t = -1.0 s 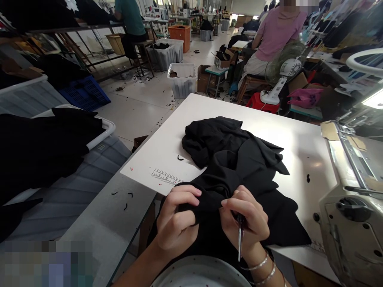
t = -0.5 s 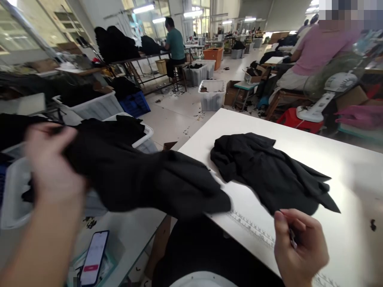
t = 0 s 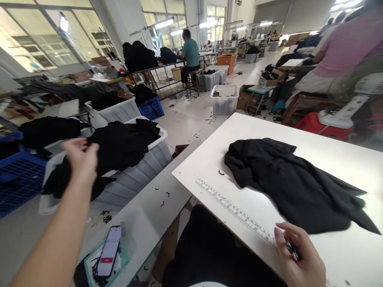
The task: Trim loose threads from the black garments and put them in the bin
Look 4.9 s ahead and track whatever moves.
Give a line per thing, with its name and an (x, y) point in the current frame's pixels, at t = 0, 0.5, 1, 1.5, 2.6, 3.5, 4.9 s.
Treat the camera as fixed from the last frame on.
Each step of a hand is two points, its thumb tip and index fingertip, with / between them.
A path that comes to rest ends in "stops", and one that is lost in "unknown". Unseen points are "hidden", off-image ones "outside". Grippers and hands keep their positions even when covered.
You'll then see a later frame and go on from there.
black garment: (290, 183) (293, 174) (306, 169) (301, 216) (291, 236) (311, 223) (285, 226)
small black thread snips: (291, 248) (309, 209) (319, 225) (331, 245) hidden hidden (285, 229)
left hand: (122, 137)/(119, 134) (252, 182)/(254, 172) (238, 173)/(242, 167) (252, 210)/(249, 204) (275, 215)/(273, 210) (240, 173)/(235, 177) (253, 212)/(242, 211)
right hand: (280, 228)/(281, 228) (289, 193)/(283, 192) (362, 175)/(372, 172) (304, 227)/(305, 217) unknown

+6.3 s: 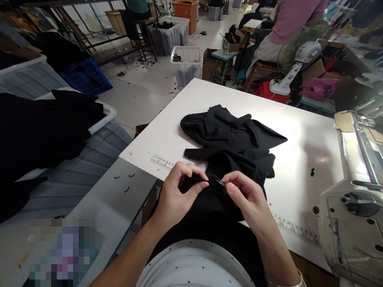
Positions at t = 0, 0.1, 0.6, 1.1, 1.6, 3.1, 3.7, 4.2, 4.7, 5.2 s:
black garment: (221, 187) (221, 187) (214, 189) (214, 186) (213, 186) hidden hidden hidden hidden hidden
black garment: (230, 132) (230, 132) (230, 132) (230, 132) (230, 132) (230, 132) (224, 128) (223, 177) (236, 151) (220, 159)
small black thread snips: (221, 183) (225, 184) (233, 177) (230, 178) (223, 158) (268, 150) (236, 138) (237, 154) (321, 201) (204, 167)
left hand: (205, 180)/(189, 184) (202, 179)/(187, 183) (199, 177)/(185, 181) (199, 178)/(188, 183) (202, 172)/(184, 168) unknown
right hand: (224, 182)/(221, 190) (227, 183)/(220, 188) (217, 174)/(216, 181) (213, 172)/(211, 183) (223, 163)/(220, 159) (274, 143)/(265, 148) (232, 140)/(234, 132) (229, 154)/(235, 153) (297, 194)/(307, 195) (207, 169)/(203, 160)

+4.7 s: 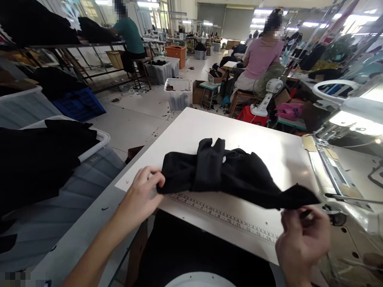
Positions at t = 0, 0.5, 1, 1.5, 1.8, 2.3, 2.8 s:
black garment: (230, 174) (217, 180) (228, 190) (226, 201) stops
small black thread snips: (305, 214) (203, 189) (220, 208) (222, 217) (228, 198) (207, 210) (208, 212)
left hand: (162, 189)/(160, 188) (186, 186)/(189, 187) (188, 196)/(194, 200) (190, 208)/(190, 212) (194, 208)/(182, 207) (196, 207)/(183, 204) (198, 207)/(185, 207)
right hand: (286, 210)/(294, 209) (206, 191)/(201, 183) (217, 209)/(210, 203) (205, 220)/(197, 208) (217, 201)/(207, 201) (212, 209)/(211, 214) (213, 209)/(213, 216)

